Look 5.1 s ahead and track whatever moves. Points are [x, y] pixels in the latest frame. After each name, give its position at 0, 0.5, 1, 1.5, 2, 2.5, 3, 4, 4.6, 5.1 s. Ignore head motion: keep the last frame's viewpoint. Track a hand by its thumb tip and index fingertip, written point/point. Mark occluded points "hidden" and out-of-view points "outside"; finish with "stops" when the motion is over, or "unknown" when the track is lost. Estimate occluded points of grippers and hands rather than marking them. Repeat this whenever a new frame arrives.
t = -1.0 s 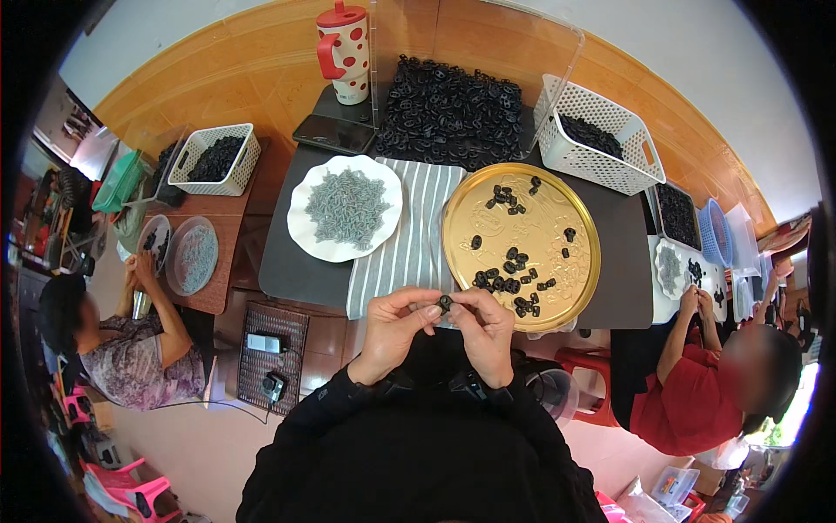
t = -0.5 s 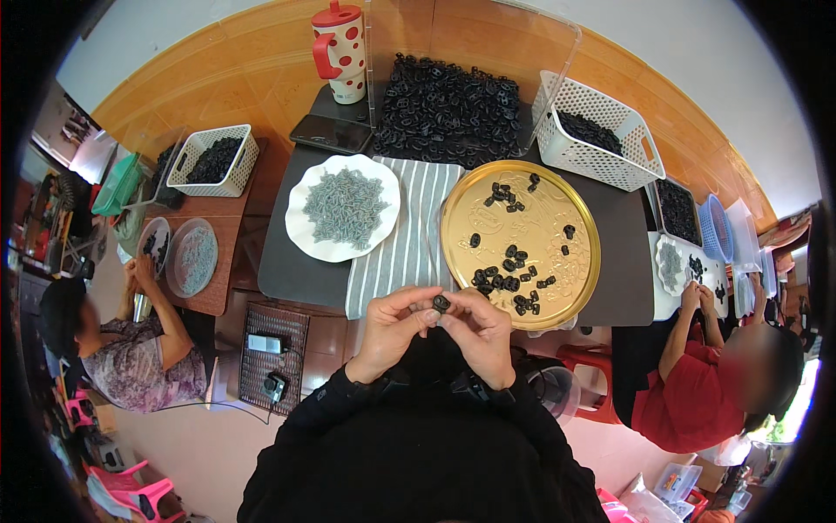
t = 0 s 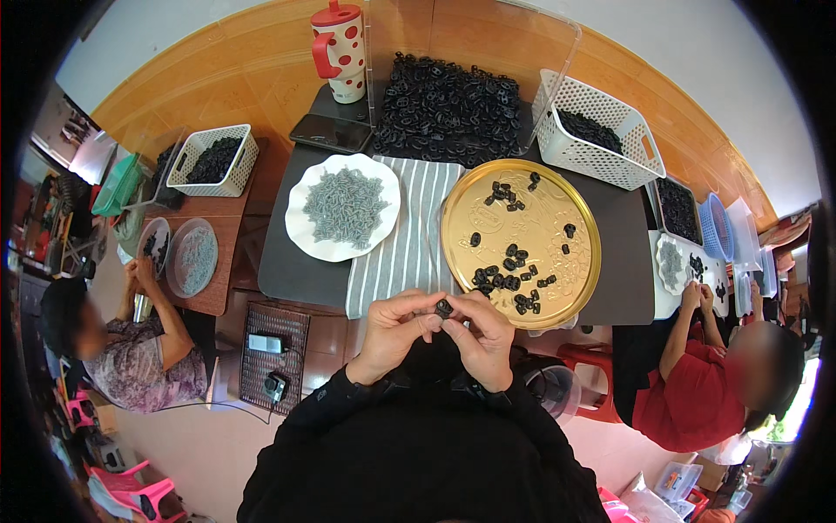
black oval plastic piece: [570, 230] [570, 230] [570, 230] [569, 230] [568, 229] [568, 229] [541, 242] stops
small black plastic insert: [566, 248] [566, 248] [566, 248] [566, 248] [566, 248] [566, 248] [562, 254] [547, 304] [541, 304] [515, 308]
black oval plastic piece: hidden hidden hidden [474, 294] [474, 294] [474, 294] [474, 294] hidden hidden [491, 307]
left hand: [439, 321]/[444, 294] [441, 322]/[447, 301] [445, 323]/[450, 306] [445, 308]/[451, 284] [436, 309]/[442, 294] [442, 307]/[448, 295] [447, 316]/[453, 303] [491, 296]/[500, 286] [492, 292]/[496, 288] [488, 310]/[488, 301]
right hand: [447, 320]/[449, 295] [450, 321]/[453, 300] [455, 323]/[456, 307] [577, 208]/[579, 206] [539, 227]/[538, 218] [575, 233]/[572, 226] [562, 262]/[567, 257] [537, 314]/[536, 305] [531, 305]/[527, 300] [509, 310]/[512, 302]

